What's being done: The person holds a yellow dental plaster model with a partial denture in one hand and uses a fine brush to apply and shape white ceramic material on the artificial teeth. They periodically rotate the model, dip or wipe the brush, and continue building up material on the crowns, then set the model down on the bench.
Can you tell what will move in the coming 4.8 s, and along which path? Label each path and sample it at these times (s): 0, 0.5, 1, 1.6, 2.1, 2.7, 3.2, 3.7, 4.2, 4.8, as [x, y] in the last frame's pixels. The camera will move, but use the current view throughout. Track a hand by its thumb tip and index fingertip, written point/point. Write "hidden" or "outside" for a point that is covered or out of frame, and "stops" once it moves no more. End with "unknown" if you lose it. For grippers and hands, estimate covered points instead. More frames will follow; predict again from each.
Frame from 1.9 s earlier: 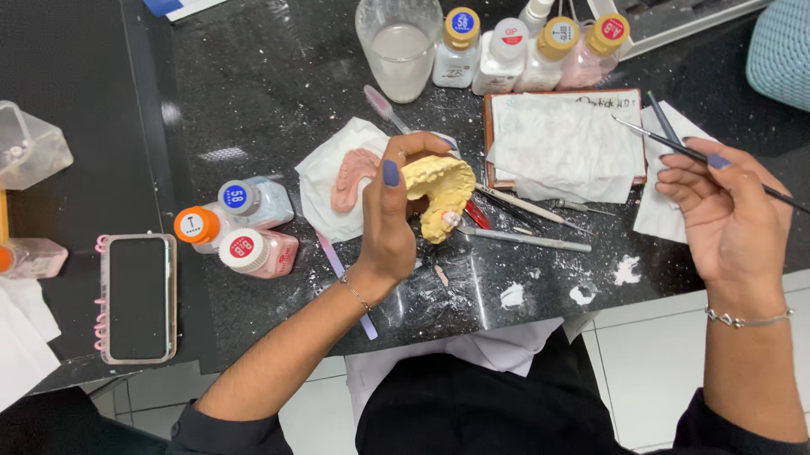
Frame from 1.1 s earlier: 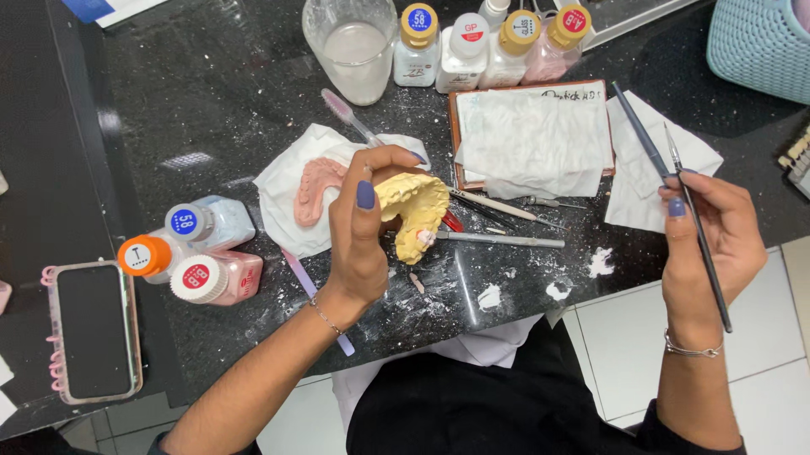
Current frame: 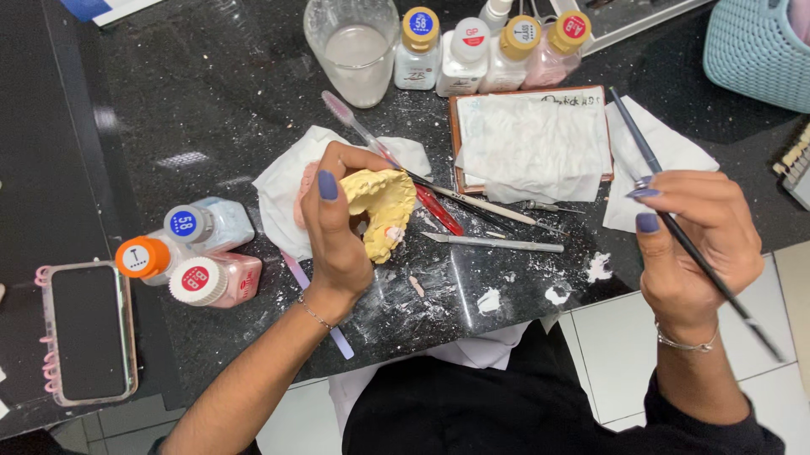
yellow dental plaster model: [386, 206] [382, 188] [387, 218] [389, 221] [390, 219] [390, 217] [397, 209] stops
fine brush with long black handle: [702, 265] [531, 167] [572, 215] [578, 227] [576, 244] [577, 251] [578, 231] [577, 238] [578, 236] [574, 230]
left hand: [325, 176]/[381, 172] [346, 182]/[388, 162] [348, 226]/[396, 188] [345, 238]/[399, 191] [359, 228]/[397, 191] [359, 222]/[396, 189] [373, 210]/[403, 189] stops
right hand: [636, 208]/[643, 199] [480, 188]/[465, 184] [486, 235]/[465, 237] [481, 240]/[467, 239] [482, 248]/[463, 245] [482, 257]/[462, 248] [466, 253]/[463, 240] stops

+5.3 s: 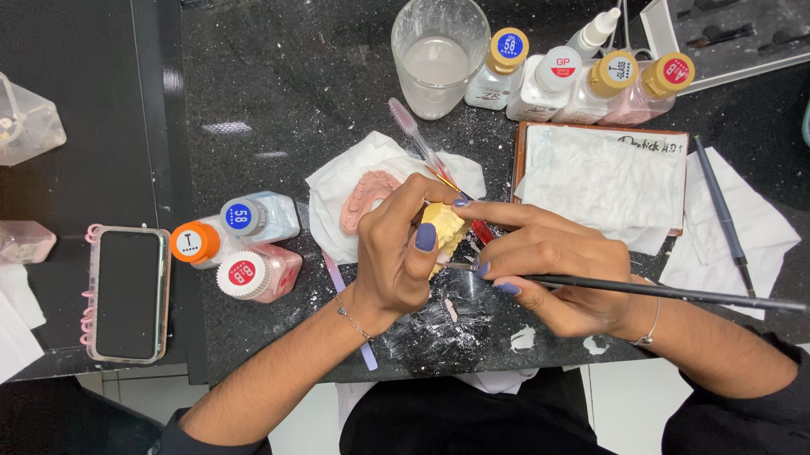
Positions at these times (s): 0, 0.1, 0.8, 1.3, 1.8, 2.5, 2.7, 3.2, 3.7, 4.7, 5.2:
left hand: [426, 229]/[448, 205] [427, 230]/[448, 204] [433, 234]/[449, 206] [435, 235]/[449, 205] [434, 235]/[449, 207] [438, 236]/[450, 207] [436, 237]/[450, 207] [438, 235]/[450, 206] [439, 236]/[450, 206] [387, 198]/[452, 203] [385, 198]/[449, 203]
right hand: [501, 282]/[496, 271] [503, 282]/[497, 272] [494, 282]/[492, 270] [497, 286]/[494, 275] [495, 286]/[493, 275] [495, 285]/[493, 273] [495, 284]/[493, 272] [498, 279]/[495, 268] [496, 279]/[496, 268] [519, 265]/[508, 264] [509, 275]/[502, 269]

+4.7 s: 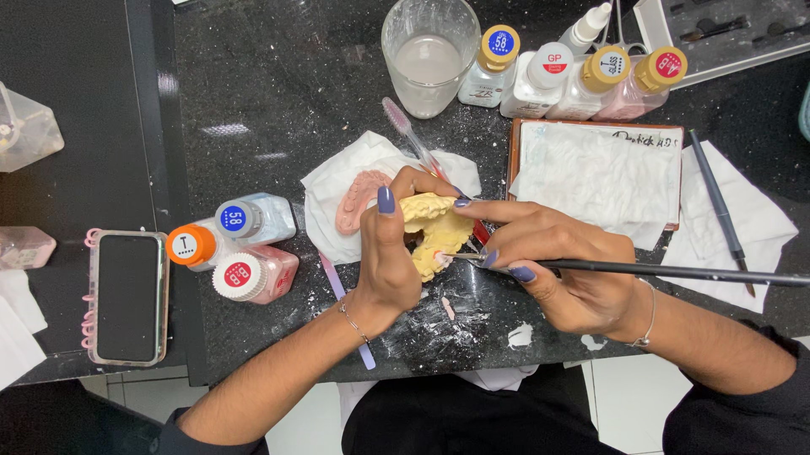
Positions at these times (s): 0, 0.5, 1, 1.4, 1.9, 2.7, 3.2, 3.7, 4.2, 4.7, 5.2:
fine brush with long black handle: [629, 268] [629, 276] [632, 252] [632, 254] [631, 253] [634, 245] [635, 248] [635, 252] [631, 251] [642, 247] [578, 365]
left hand: [382, 197]/[448, 201] [380, 198]/[445, 201] [392, 201]/[447, 204] [395, 204]/[448, 206] [395, 205]/[447, 207] [384, 191]/[449, 205] [381, 178]/[450, 202] [380, 179]/[448, 201] [379, 179]/[448, 204] [379, 177]/[448, 202] [366, 173]/[440, 193]
right hand: [515, 262]/[504, 261] [505, 272]/[498, 266] [513, 261]/[503, 256] [502, 263]/[498, 260] [505, 261]/[499, 258] [519, 258]/[507, 256] [520, 264]/[505, 260] [517, 264]/[503, 259] [517, 263]/[503, 260] [527, 265]/[510, 262] [480, 326]/[480, 301]

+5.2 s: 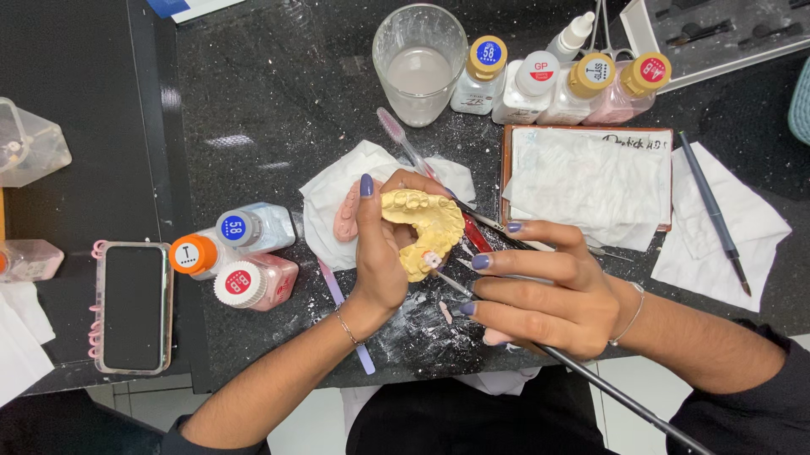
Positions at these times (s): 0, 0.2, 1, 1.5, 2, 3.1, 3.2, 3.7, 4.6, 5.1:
yellow dental plaster model: [434, 226] [436, 227] [440, 229] [442, 229] [430, 188] [424, 205] stops
fine brush with long black handle: [576, 367] [579, 365] [578, 364] [577, 366] [635, 294] [594, 308] [588, 305] [590, 308] [593, 312] [602, 310]
left hand: [364, 181]/[437, 199] [369, 185]/[438, 200] [372, 189]/[445, 204] [373, 191]/[446, 205] [377, 200]/[419, 164] [449, 267]/[377, 158] [450, 269]/[378, 158] [451, 274]/[381, 159] [459, 275]/[391, 160] [453, 261]/[389, 161]
right hand: [478, 330]/[477, 304] [477, 333]/[480, 308] [480, 331]/[479, 305] [480, 334]/[480, 306] [571, 276]/[557, 264] [504, 265]/[506, 240] [503, 262]/[506, 239] [499, 259]/[501, 238] [496, 258]/[497, 238] [499, 255]/[503, 238]

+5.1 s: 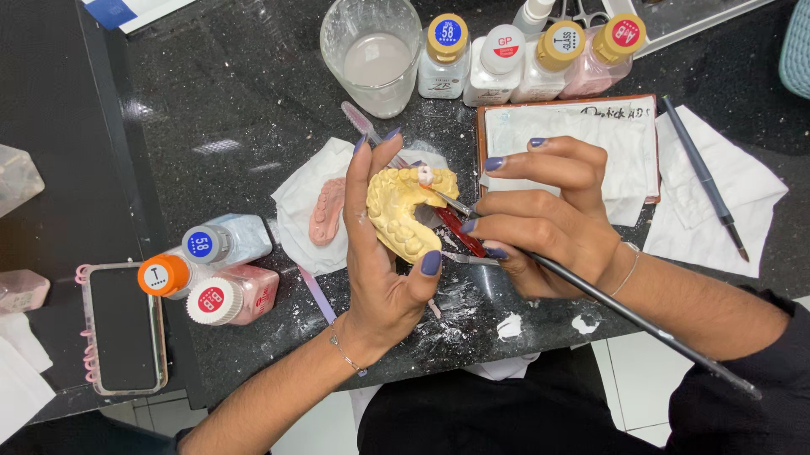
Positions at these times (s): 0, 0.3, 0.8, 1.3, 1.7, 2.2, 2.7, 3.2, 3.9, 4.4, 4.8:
yellow dental plaster model: [402, 202] [401, 204] [404, 205] [411, 193] [417, 174] [420, 176] [418, 171] [450, 212] [458, 235] stops
fine brush with long black handle: [592, 292] [596, 294] [597, 297] [592, 222] [517, 178] [526, 180] [528, 197] [524, 167] [525, 185] [527, 186] [540, 197]
left hand: [435, 256]/[362, 157] [435, 251]/[361, 159] [439, 255]/[367, 161] [470, 253]/[344, 157] [426, 228]/[371, 130] [389, 205]/[394, 116] [373, 167]/[399, 112] [411, 196]/[469, 166] [434, 208]/[483, 208] stops
right hand: [484, 244]/[486, 226] [487, 244]/[490, 227] [487, 250]/[489, 231] [521, 186]/[546, 177] [471, 187]/[493, 142] [461, 209]/[514, 176] [491, 188]/[514, 158] [494, 152]/[482, 126] [471, 169]/[456, 160] [472, 169]/[458, 159] [474, 182]/[453, 168]

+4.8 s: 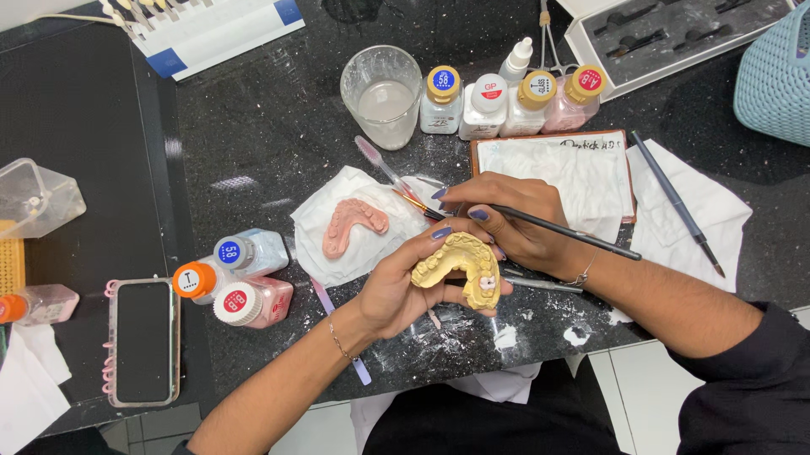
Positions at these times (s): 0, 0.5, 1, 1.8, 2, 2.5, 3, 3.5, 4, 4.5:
yellow dental plaster model: [463, 259] [468, 258] [470, 258] [471, 258] [471, 258] [474, 258] [478, 258] [478, 254] [482, 263] [478, 272]
fine brush with long black handle: [532, 220] [534, 221] [535, 219] [537, 217] [538, 218] [542, 217] [545, 214] [542, 211] [547, 208] [553, 203]
left hand: [440, 231]/[485, 232] [444, 230]/[492, 231] [448, 231]/[495, 231] [452, 234]/[496, 234] [452, 234]/[496, 234] [455, 232]/[499, 232] [458, 231]/[501, 230] [457, 228]/[501, 227] [467, 241]/[507, 233] [461, 253]/[512, 253]
right hand: [472, 207]/[453, 195] [477, 205]/[458, 195] [480, 204]/[461, 196] [481, 202]/[460, 196] [482, 203]/[461, 196] [484, 202]/[464, 194] [489, 201]/[470, 192] [488, 197]/[467, 189] [498, 193]/[479, 172] [506, 196]/[520, 174]

